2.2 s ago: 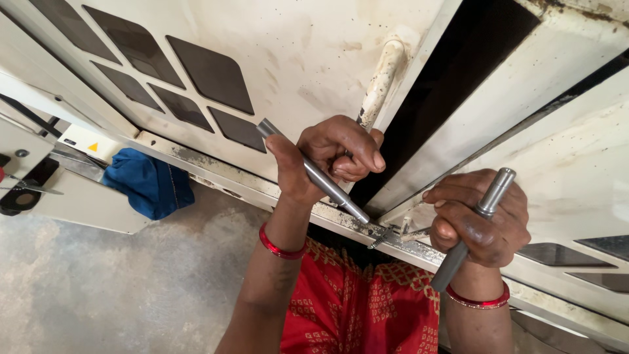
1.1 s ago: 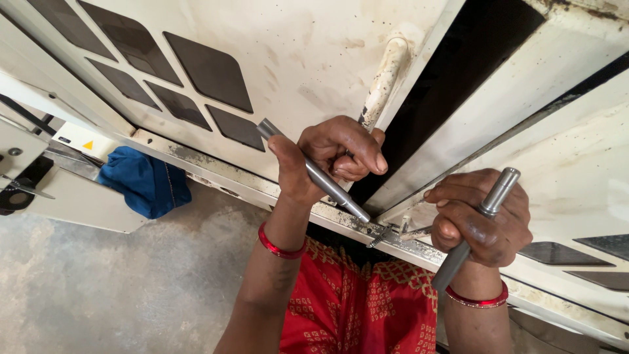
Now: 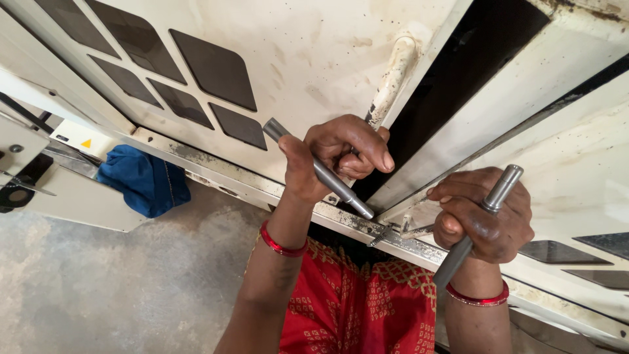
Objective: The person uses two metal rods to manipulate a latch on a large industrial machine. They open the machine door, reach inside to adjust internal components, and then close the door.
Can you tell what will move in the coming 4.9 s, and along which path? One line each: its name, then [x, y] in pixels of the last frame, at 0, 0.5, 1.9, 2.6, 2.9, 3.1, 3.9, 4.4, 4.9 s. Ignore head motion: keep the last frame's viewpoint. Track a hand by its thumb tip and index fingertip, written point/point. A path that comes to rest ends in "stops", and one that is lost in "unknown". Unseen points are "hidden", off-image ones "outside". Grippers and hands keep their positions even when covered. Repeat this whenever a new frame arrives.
cream sliding machine door with windows: [270, 87] [290, 89] [300, 122] [94, 61] outside outside outside stops
cream sliding machine door with windows: [558, 189] [560, 182] outside outside outside outside hidden hidden hidden
steel rod with narrow machined tip: [318, 169] [331, 167] [354, 197] [181, 140] [80, 79] [61, 67] [265, 26] hidden hidden
steel rod with wide machined end: [478, 226] [485, 220] [467, 268] [610, 325] outside [616, 348] [367, 223] [365, 209] [311, 18]
steel rod machined at both ends: hidden hidden hidden hidden outside outside outside [310, 135] [262, 169]
left hand: [275, 141]/[383, 165] [287, 138]/[391, 162] [314, 158]/[419, 190] [138, 103]/[217, 86] [21, 19]/[83, 17] [11, 6]/outside [278, 5]/outside [304, 135]/[321, 125] [268, 181]/[273, 157]
right hand: [449, 223]/[452, 207] [453, 214]/[456, 201] [437, 242]/[448, 255] [587, 289]/[579, 285] outside outside [361, 216]/[359, 204] [360, 211]/[363, 203] [329, 6]/[344, 1]

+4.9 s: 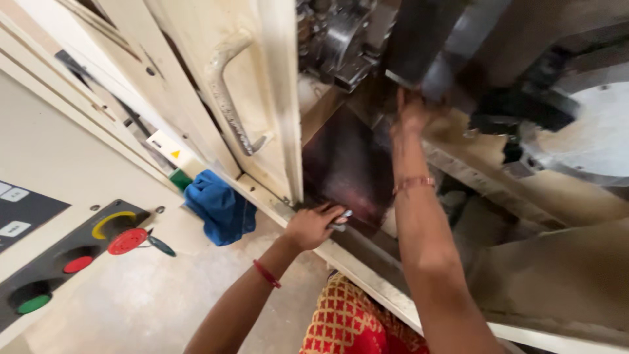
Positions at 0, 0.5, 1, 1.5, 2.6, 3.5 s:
steel rod with narrow machined tip: hidden hidden hidden hidden [487, 340] outside
steel rod with wide machined end: [415, 88] [393, 67] hidden hidden hidden hidden
steel rod machined at both ends: [337, 221] [339, 223] [336, 228] [338, 226] outside outside
left hand: [335, 228]/[345, 207] [338, 231]/[348, 207] [337, 236]/[344, 211] [336, 236]/[344, 208] [499, 347]/[499, 323] outside
right hand: [438, 83]/[451, 78] [394, 55]/[430, 53] unknown

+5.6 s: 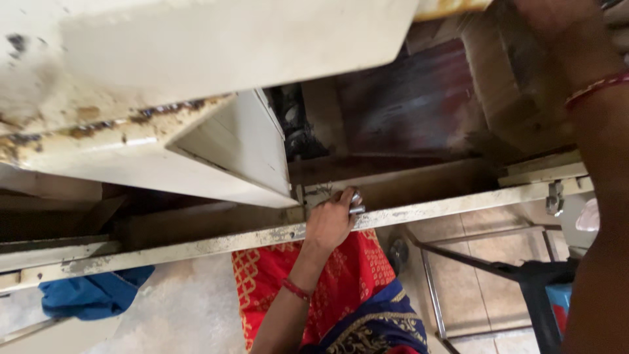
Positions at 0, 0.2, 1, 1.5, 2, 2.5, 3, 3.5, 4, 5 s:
cream sliding machine door with windows: [49, 256] [49, 256] [49, 256] [49, 256] [49, 256] [49, 256] [49, 256] [49, 256] [49, 256] outside
cream sliding machine door with windows: [550, 172] [550, 172] [550, 172] [550, 172] [550, 172] [550, 172] [428, 180] [343, 180] [348, 180] [396, 146]
steel rod machined at both ends: [354, 210] [355, 212] [359, 208] [361, 204] [364, 197] [359, 194] [276, 260] outside outside outside
steel rod machined at both ends: [355, 199] [356, 201] [358, 197] [360, 193] [362, 186] [358, 185] [273, 245] outside outside outside
left hand: [353, 214]/[351, 193] [353, 213]/[352, 194] [352, 211]/[351, 192] [356, 209]/[356, 188] [357, 201]/[356, 181] [357, 199]/[357, 179] [276, 247]/[272, 235] outside outside outside

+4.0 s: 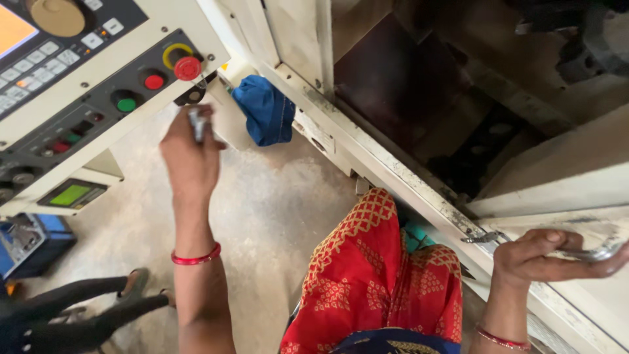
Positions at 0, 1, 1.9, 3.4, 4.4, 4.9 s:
cream sliding machine door with windows: [295, 39] [323, 19] [465, 97] [484, 149] stops
cream sliding machine door with windows: [580, 246] outside outside outside stops
steel rod machined at both ends: [198, 125] [360, 69] [521, 234] [410, 261] [413, 279] [417, 274]
steel rod machined at both ends: [204, 116] [368, 57] [543, 228] [421, 268] [435, 309] [429, 305]
left hand: [208, 118]/[207, 107] [391, 54]/[391, 58] [557, 243]/[570, 239] [411, 258]/[419, 251] [408, 262]/[435, 268] [412, 272]/[439, 276]
right hand: [560, 234]/[627, 247] [559, 233]/[626, 245] [549, 244]/[618, 251] [417, 283]/[407, 280] [431, 326]/[442, 304] [427, 322]/[436, 305]

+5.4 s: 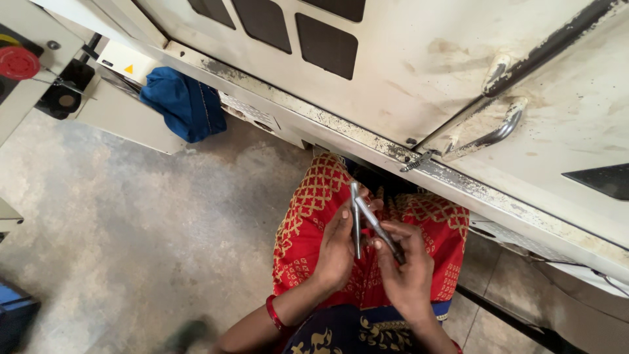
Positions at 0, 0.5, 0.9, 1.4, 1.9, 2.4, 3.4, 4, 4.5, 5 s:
steel rod machined at both ends: [356, 221] [357, 229] [343, 217] [352, 223] [353, 225] [362, 229] [339, 221] stops
steel rod machined at both ends: [379, 229] [370, 223] [391, 236] [379, 240] [380, 241] [383, 229] outside outside outside outside
left hand: [345, 210]/[366, 194] [356, 214]/[375, 206] [331, 195]/[364, 197] [338, 201]/[374, 212] [339, 205]/[375, 219] [349, 211]/[387, 206] [336, 201]/[356, 205] stops
right hand: [377, 240]/[385, 223] [369, 242]/[372, 230] [394, 244]/[392, 227] [380, 250]/[383, 231] [382, 252]/[385, 236] [392, 244]/[390, 236] outside outside outside outside

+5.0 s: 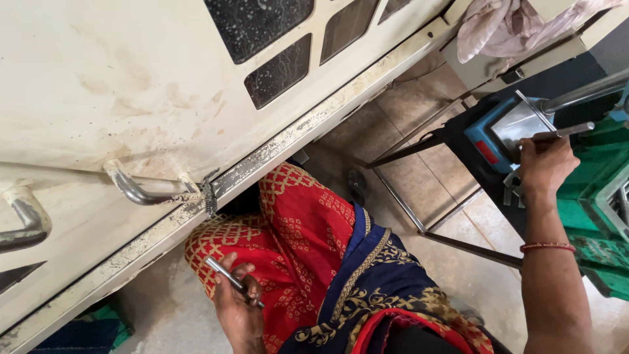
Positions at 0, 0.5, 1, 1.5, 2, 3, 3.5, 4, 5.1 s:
steel rod machined at both ends: [234, 282] [236, 282] [237, 280] [237, 280] [239, 277] [250, 266] [297, 248] [446, 157] [552, 143]
steel rod machined at both ends: [558, 134] [566, 127] [567, 124] [561, 130] [556, 137] [478, 149] [304, 242] [278, 255] [269, 265]
left hand: [216, 275]/[231, 256] [218, 275]/[233, 255] [219, 273]/[235, 255] [220, 271]/[235, 253] [222, 269]/[237, 250] [236, 256]/[251, 240] [293, 235]/[298, 218] [271, 241]/[278, 227] [261, 249]/[266, 237]
right hand: [523, 144]/[536, 145] [530, 139]/[545, 138] [532, 139]/[548, 135] [525, 141]/[540, 141] [520, 146]/[534, 147] [459, 160]/[458, 162] [314, 256]/[312, 244] [425, 174]/[425, 166] [524, 149]/[537, 145]

